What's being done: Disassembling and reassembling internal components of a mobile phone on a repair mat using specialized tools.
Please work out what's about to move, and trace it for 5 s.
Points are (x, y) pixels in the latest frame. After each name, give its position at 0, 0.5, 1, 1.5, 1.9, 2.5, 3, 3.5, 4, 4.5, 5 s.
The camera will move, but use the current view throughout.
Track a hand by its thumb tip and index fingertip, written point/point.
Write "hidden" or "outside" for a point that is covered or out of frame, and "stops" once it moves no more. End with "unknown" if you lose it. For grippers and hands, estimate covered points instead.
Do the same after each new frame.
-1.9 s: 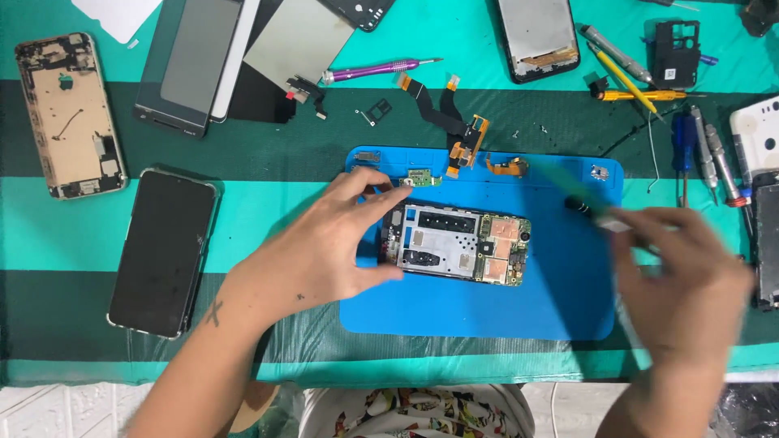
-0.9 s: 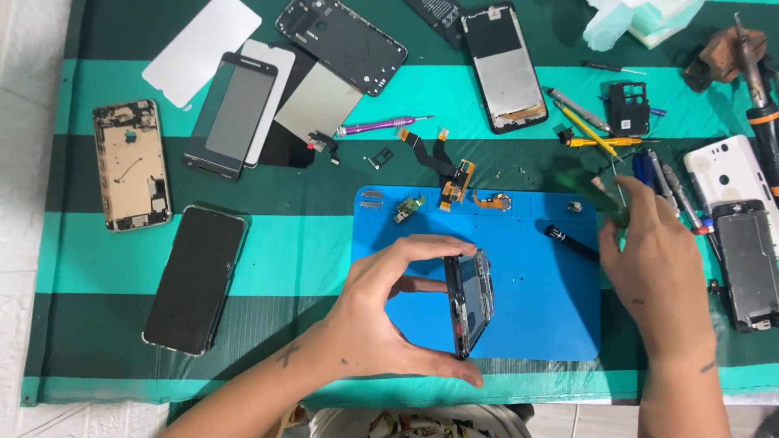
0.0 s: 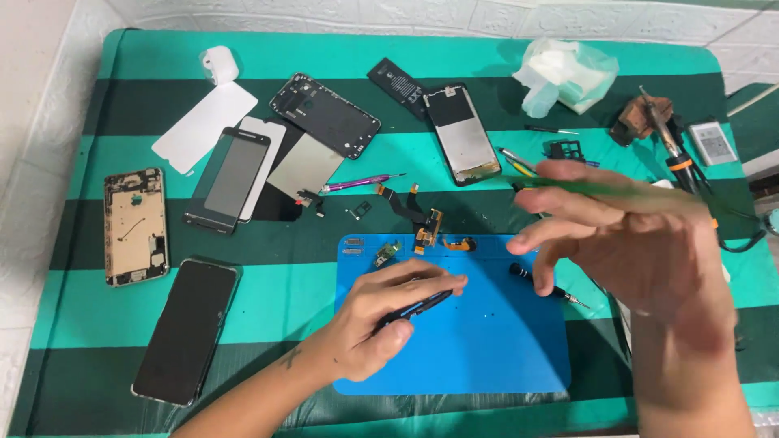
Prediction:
opened phone chassis with circuit board: (414, 311) (408, 327) (409, 326) (404, 323) (395, 304) (394, 286) (395, 284) (391, 291) stops
green plastic pry tool: (590, 187) (535, 245) (542, 267) (541, 276) (534, 278) (520, 239) (516, 227) (517, 218) (515, 221) (512, 238) (514, 242)
left hand: (409, 325)/(462, 282) (430, 326)/(451, 302) (429, 323)/(447, 305) (426, 317)/(442, 303) (414, 312)/(427, 280) (403, 288)/(414, 262) (405, 286)/(412, 261) (406, 290)/(410, 269) (404, 285)/(412, 272) stops
right hand: (656, 200)/(560, 173) (494, 283)/(477, 279) (461, 320)/(462, 306) (457, 317)/(462, 303) (459, 301)/(453, 290) (448, 270)/(450, 258) (438, 264)/(447, 253) (443, 267)/(447, 255) (443, 264)/(445, 257) (435, 269)/(437, 263) (430, 273)/(433, 272)

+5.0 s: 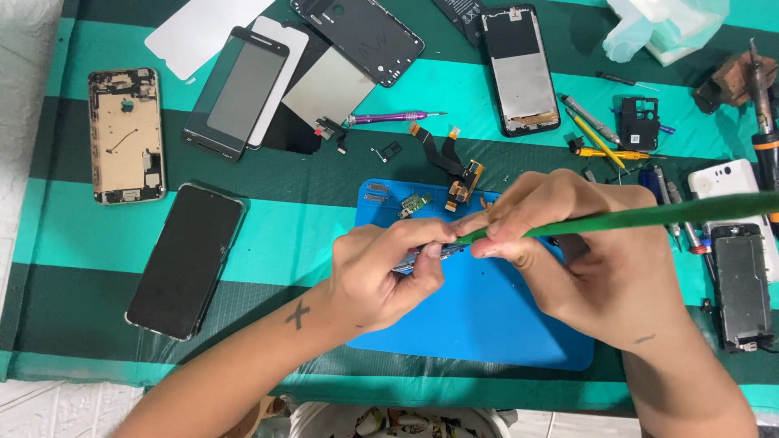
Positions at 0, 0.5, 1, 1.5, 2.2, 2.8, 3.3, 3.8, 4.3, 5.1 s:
opened phone chassis with circuit board: (428, 255) (430, 254) (434, 257) (442, 257) (431, 247) (435, 261) (453, 260) (446, 238) (454, 264) (435, 322)
green plastic pry tool: (615, 220) (609, 219) (617, 219) (612, 187) (620, 172) (634, 234) (594, 265) (734, 88) (651, 152) (672, 166)
left hand: (436, 246)/(446, 235) (435, 246)/(449, 232) (437, 249)/(451, 235) (439, 253)/(459, 244) (423, 226)/(443, 209) (408, 214)/(437, 193) (417, 225)/(438, 182) (429, 219)/(457, 192) (428, 218)/(450, 208) (413, 228)/(430, 225)
right hand: (488, 243)/(492, 243) (500, 240)/(504, 239) (490, 247)/(497, 240) (494, 238)/(503, 231) (536, 202)/(544, 190) (499, 226)/(524, 214) (487, 214)/(512, 218) (629, 142)/(645, 122) (596, 197)/(605, 195) (598, 202)/(617, 198)

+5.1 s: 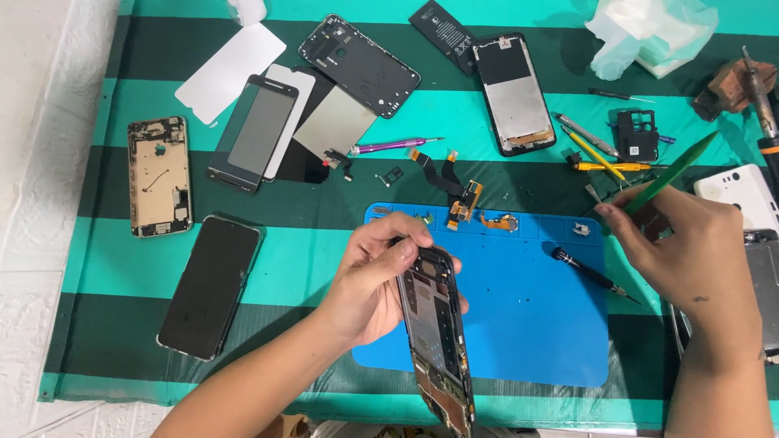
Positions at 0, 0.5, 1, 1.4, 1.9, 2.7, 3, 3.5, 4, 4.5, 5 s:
opened phone chassis with circuit board: (436, 337) (437, 334) (445, 325) (449, 318) (447, 308) (447, 330) (442, 307) (439, 298) stops
green plastic pry tool: (667, 176) (667, 184) (662, 195) (644, 183) (637, 186) (653, 203) stops
black precision screwdriver: (593, 274) (593, 274) (593, 274) (593, 274) (593, 274) (580, 260) (618, 301) (490, 351) (497, 348) (491, 355) (486, 353)
left hand: (412, 248)/(427, 245) (415, 243)/(430, 240) (424, 241)/(441, 235) (431, 247)/(448, 236) (465, 260)/(477, 252) (479, 334)/(505, 306) (474, 327)/(493, 308) (478, 355)/(495, 332) (473, 351)/(490, 335) (468, 353)/(492, 348) (478, 366)/(466, 369)
right hand: (601, 215)/(620, 209) (599, 214)/(611, 208) (594, 217)/(602, 211) (591, 225)/(604, 199) (645, 227)/(657, 188) (584, 274)/(581, 253) (630, 309)/(630, 282) (504, 370)/(498, 353) (500, 368)/(482, 355) (525, 387)/(487, 394) (507, 359)/(479, 370)

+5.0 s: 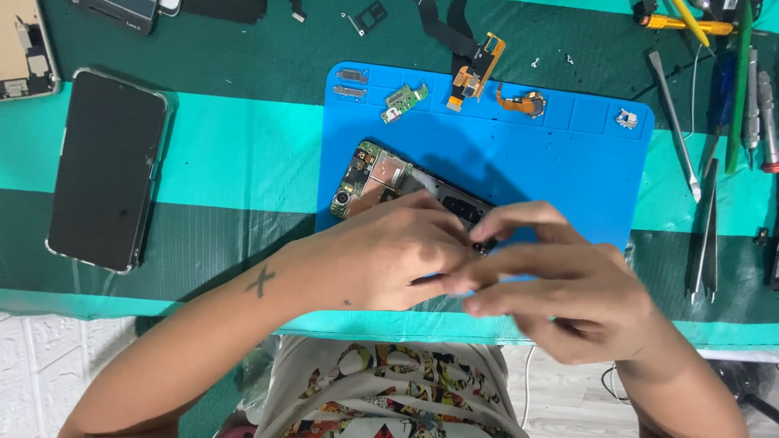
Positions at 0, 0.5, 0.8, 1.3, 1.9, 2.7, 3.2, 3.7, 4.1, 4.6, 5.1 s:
black precision screwdriver: (489, 291) (482, 287) (538, 295) (606, 253) (641, 184) hidden hidden hidden (578, 148) (603, 314) (561, 298)
small green charging port board: (404, 102) (404, 102) (404, 102) (404, 102) (404, 102) (408, 106) (429, 124) (414, 116) stops
left hand: (464, 288)/(449, 290) (453, 267)/(476, 271) (449, 286)/(441, 273) (449, 269)/(454, 266) (465, 269)/(466, 259) (329, 120)/(316, 130) (373, 89)/(371, 96) (370, 89)/(371, 95) (394, 157)/(388, 163) (470, 271)/(478, 246) (462, 278)/(473, 241)
right hand: (508, 290)/(471, 304) (516, 310)/(470, 312) (544, 307)/(534, 292) (628, 268)/(658, 230) (661, 183)/(657, 122) (416, 121)/(416, 91) (431, 137)/(443, 116) (418, 133)/(429, 109) (536, 163)/(515, 112) (610, 303)/(599, 277) (565, 280)/(551, 265)

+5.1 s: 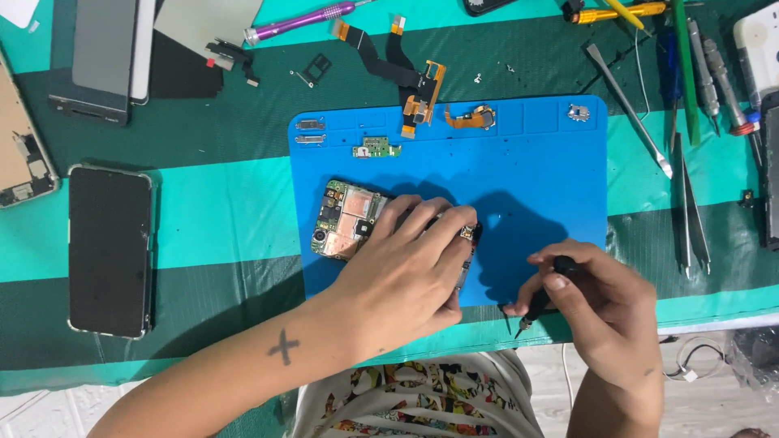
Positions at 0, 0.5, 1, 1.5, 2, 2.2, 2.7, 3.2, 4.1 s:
opened phone chassis with circuit board: (396, 235) (394, 241) (388, 227) (429, 123) (419, 167) (417, 190) (403, 211) (395, 214) (334, 256)
black precision screwdriver: (543, 296) (558, 279) (546, 258) (658, 202) (748, 284) (749, 319) (756, 401) (736, 415) (663, 331)
left hand: (451, 288)/(456, 252) (435, 304)/(465, 227) (484, 290)/(506, 250) (449, 393)/(409, 317) outside (512, 434)/(474, 24) outside/(427, 46) outside/(414, 59) (388, 415)/(429, 145)
right hand: (549, 275)/(534, 262) (558, 258)/(543, 259) (507, 271)/(488, 256) (597, 209)/(606, 259) (656, 287)/(634, 304) (656, 313)/(641, 327) (663, 382)/(644, 396) (655, 417)/(611, 410) (590, 332)/(586, 365)

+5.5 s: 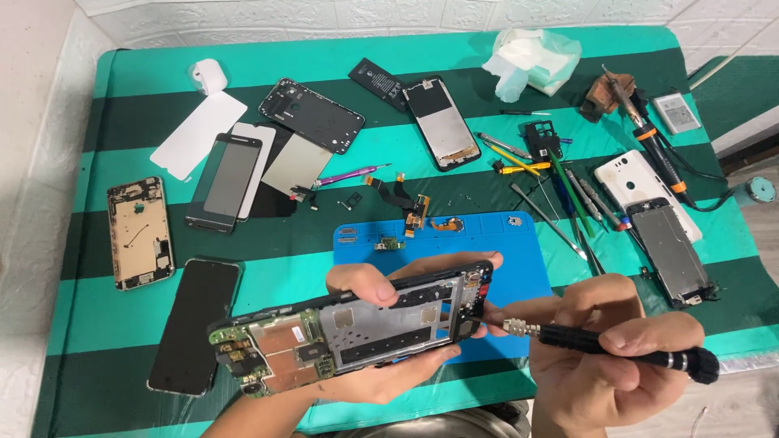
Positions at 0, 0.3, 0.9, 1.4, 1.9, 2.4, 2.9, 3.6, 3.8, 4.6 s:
opened phone chassis with circuit board: (353, 328) (352, 331) (353, 326) (350, 323) (352, 323) (358, 311) (360, 314) (359, 315) (358, 317) (354, 324)
black precision screwdriver: (602, 344) (600, 345) (593, 357) (590, 332) (596, 332) (603, 317) (596, 316) (598, 316) (596, 315) (600, 324)
left hand: (408, 319)/(484, 263) (437, 341)/(482, 262) (423, 322)/(484, 261) (415, 303)/(462, 295) (446, 347)/(492, 286) (428, 344)/(489, 261) (417, 320)/(487, 263) (409, 301)/(490, 272) (411, 315)/(488, 269) (412, 309)/(490, 275)
right hand: (631, 360)/(618, 335) (626, 360)/(616, 335) (622, 379)/(618, 350) (616, 338)/(602, 324) (645, 344)/(615, 322) (623, 339)/(601, 308) (603, 335)/(584, 303) (609, 331)/(594, 303) (604, 330)/(588, 303) (616, 338)/(597, 315)

